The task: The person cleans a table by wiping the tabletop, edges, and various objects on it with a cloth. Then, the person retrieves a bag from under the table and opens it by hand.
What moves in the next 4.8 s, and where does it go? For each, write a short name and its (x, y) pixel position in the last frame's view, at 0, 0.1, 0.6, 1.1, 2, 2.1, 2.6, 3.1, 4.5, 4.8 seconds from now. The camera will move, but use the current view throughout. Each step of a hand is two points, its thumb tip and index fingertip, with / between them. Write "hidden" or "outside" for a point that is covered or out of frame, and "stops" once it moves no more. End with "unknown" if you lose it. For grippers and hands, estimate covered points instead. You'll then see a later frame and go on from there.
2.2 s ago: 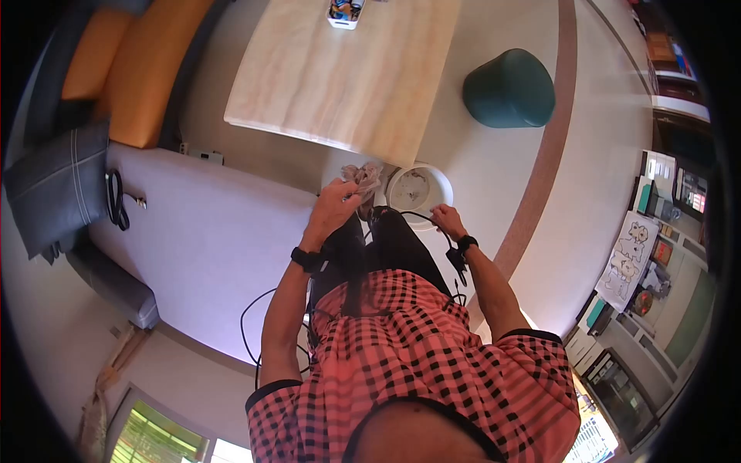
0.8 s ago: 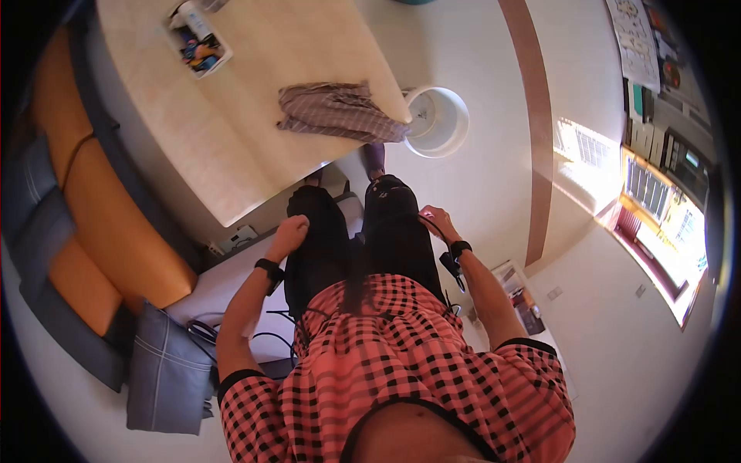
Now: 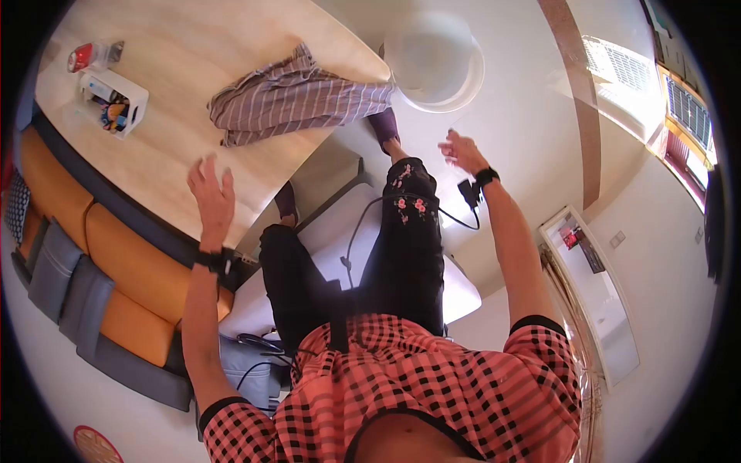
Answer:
striped cleaning cloth: (289, 101) (289, 101) (289, 101) (289, 101) (289, 101) (289, 101) (289, 101) (238, 92) (351, 66) (336, 104)
white-rimmed plastic bucket: (435, 67) (435, 67) (445, 71) (484, 125) (507, 114) stops
left hand: (227, 172)/(212, 156) (225, 147)/(209, 132) (232, 140)/(216, 125) (231, 140)/(217, 127) (218, 201)/(200, 189) (210, 209)/(192, 197) (216, 210)/(198, 198) (200, 195)/(181, 186) (203, 180)/(186, 169) (203, 180)/(187, 166)
right hand: (449, 134)/(444, 144) (443, 113)/(437, 125) (455, 112)/(448, 119) (475, 157)/(460, 161) (350, 121)/(355, 118) (339, 118)/(345, 115) (334, 126)/(345, 123) (277, 69)/(289, 49) (346, 90)/(353, 75) (343, 68)/(346, 74)

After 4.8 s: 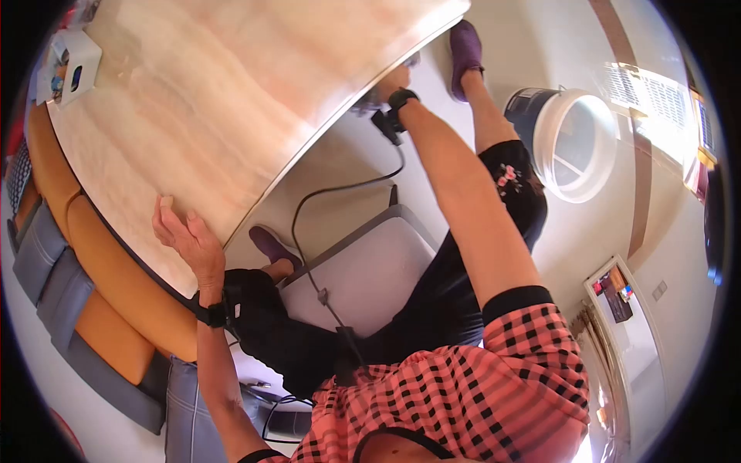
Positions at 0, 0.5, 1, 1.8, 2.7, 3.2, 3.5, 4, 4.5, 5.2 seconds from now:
striped cleaning cloth: (370, 97) (378, 84) (319, 158) (256, 232) (377, 188) (256, 217) (256, 233) outside (123, 160) outside
left hand: (190, 214)/(169, 196) (191, 214)/(171, 196) (193, 211)/(169, 197) (193, 214)/(167, 201) (184, 212)/(162, 204) (182, 212)/(160, 205) (182, 215)/(160, 206) (181, 217)/(158, 210) stops
right hand: (383, 56)/(386, 63) (400, 48)/(414, 47) (308, 121)/(311, 115) (240, 200)/(238, 204) (431, 97)/(412, 80) (253, 206)/(264, 201) (277, 191)/(283, 186) outside (183, 147)/(172, 127) outside

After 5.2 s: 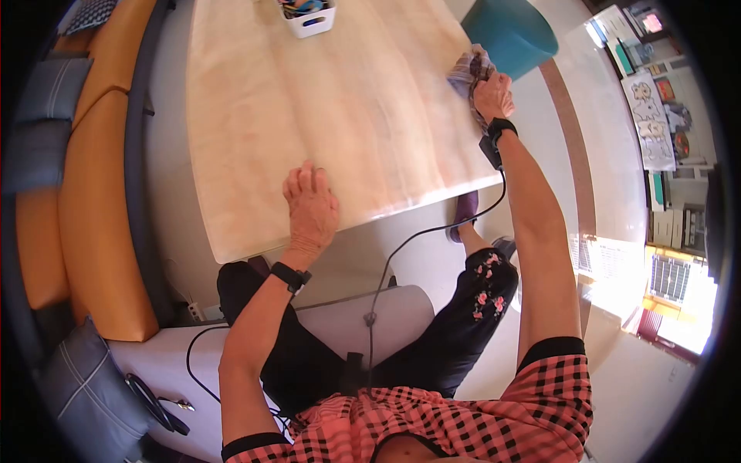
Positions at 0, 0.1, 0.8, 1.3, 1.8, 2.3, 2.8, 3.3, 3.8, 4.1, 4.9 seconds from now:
striped cleaning cloth: (472, 75) (459, 63) (272, 118) (453, 65) (398, 119) (285, 87) (200, 98) (215, 217) (403, 143) (452, 113) (450, 109)
white storage basket of small items: (308, 14) (308, 14) (308, 14) (308, 14) (308, 14) (308, 14) (308, 14) (308, 14) (308, 14) outside (290, 43)
left hand: (326, 194)/(321, 171) (326, 196)/(320, 173) (327, 198)/(319, 174) (324, 195)/(319, 175) (299, 190)/(287, 169) (214, 182)/(191, 174) (205, 183)/(192, 174) (168, 217)/(174, 211) (245, 97)/(246, 83) (307, 27)/(295, 8) (280, 104)/(279, 91)
right hand: (481, 81)/(490, 75) (452, 59)/(462, 54) (277, 136)/(265, 122) (453, 76)/(459, 61) (385, 149)/(391, 118) (263, 115)/(271, 91) (195, 128)/(189, 106) (224, 248)/(209, 242) (423, 148)/(420, 136) (458, 123)/(459, 112) (457, 123)/(458, 112)

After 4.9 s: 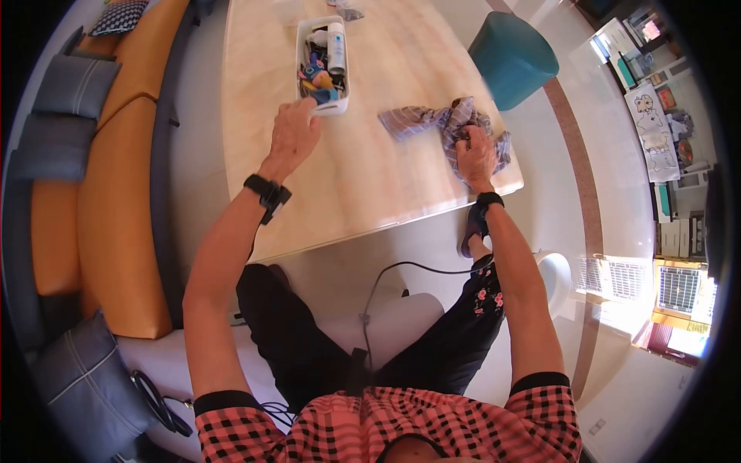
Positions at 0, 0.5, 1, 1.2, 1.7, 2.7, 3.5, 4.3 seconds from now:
white storage basket of small items: (323, 67) (315, 145) stops
white spray can: (336, 49) (336, 49) (336, 49) (325, 103) (303, 101) (282, 99) (266, 111) (322, 97)
left hand: (314, 119)/(313, 108) (304, 230)/(303, 215) (338, 127)/(319, 103) (336, 119)/(313, 97) (312, 109)/(295, 94) (292, 120)/(277, 93) (281, 132)/(267, 108) (323, 117)/(317, 94)

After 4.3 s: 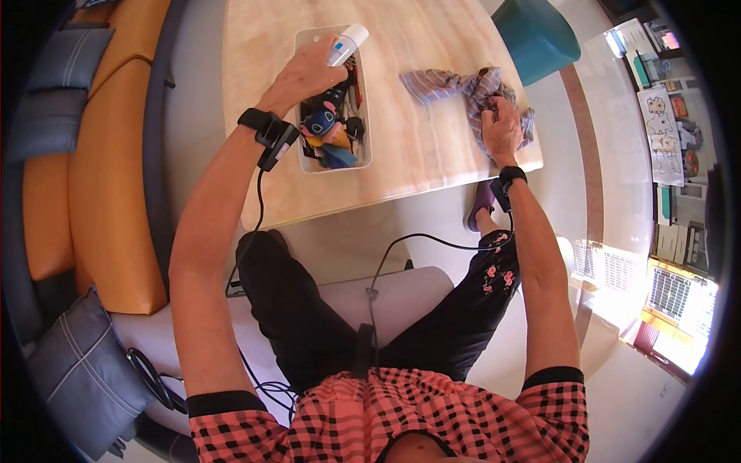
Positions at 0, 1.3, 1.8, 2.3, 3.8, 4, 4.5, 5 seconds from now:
striped cleaning cloth: (479, 96) (480, 95) (480, 96) (481, 96) (481, 98) (481, 98) (430, 42) (354, 65)
white storage basket of small items: (332, 102) (332, 102) (332, 102) (332, 102) (337, 97) (330, 100) (327, 110) (283, 153)
white spray can: (342, 50) (323, 70) (345, 72) (313, 56) (405, 37) stops
left hand: (343, 71)/(336, 46) (330, 59)/(330, 57) (329, 56)/(348, 58) (316, 53)/(305, 45) (318, 150)/(324, 162) (305, 150)/(315, 163) (288, 158)/(292, 169) (248, 209)/(256, 212)
right hand: (490, 110)/(492, 100) (490, 109)/(492, 99) (490, 109)/(493, 99) (490, 110)/(492, 99) (490, 109)/(492, 99) (490, 108)/(493, 98) (423, 19)/(428, 22) (336, 71)/(328, 56)

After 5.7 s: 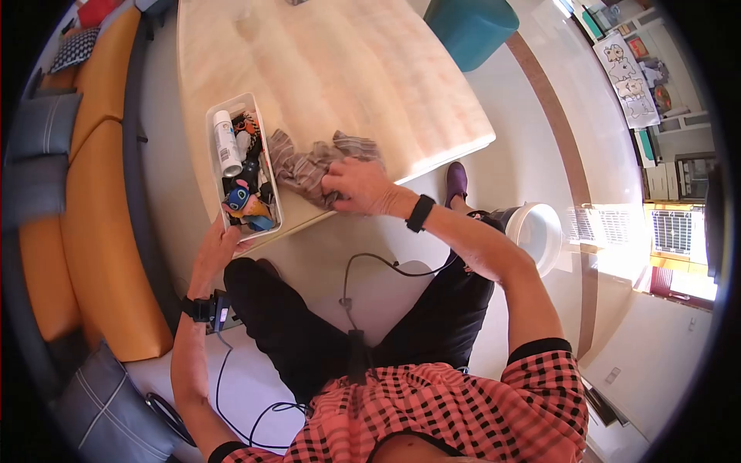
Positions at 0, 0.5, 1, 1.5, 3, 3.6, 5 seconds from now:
striped cleaning cloth: (318, 166) (452, 88) (448, 125) (299, 151) (196, 155) (258, 210) (266, 192)
white storage basket of small items: (244, 169) (332, 74) (372, 66) stops
left hand: (235, 227)/(243, 216) (326, 111)/(330, 114) (318, 124)/(310, 119) (205, 186)/(205, 189) (194, 202)/(199, 201) (206, 204)/(207, 201) (203, 203)/(203, 197)
right hand: (339, 201)/(332, 191) (451, 91)/(458, 83) (430, 137)/(442, 126) (274, 168)/(286, 145) (194, 188)/(193, 176) (289, 228)/(280, 219) (274, 224)/(266, 210)

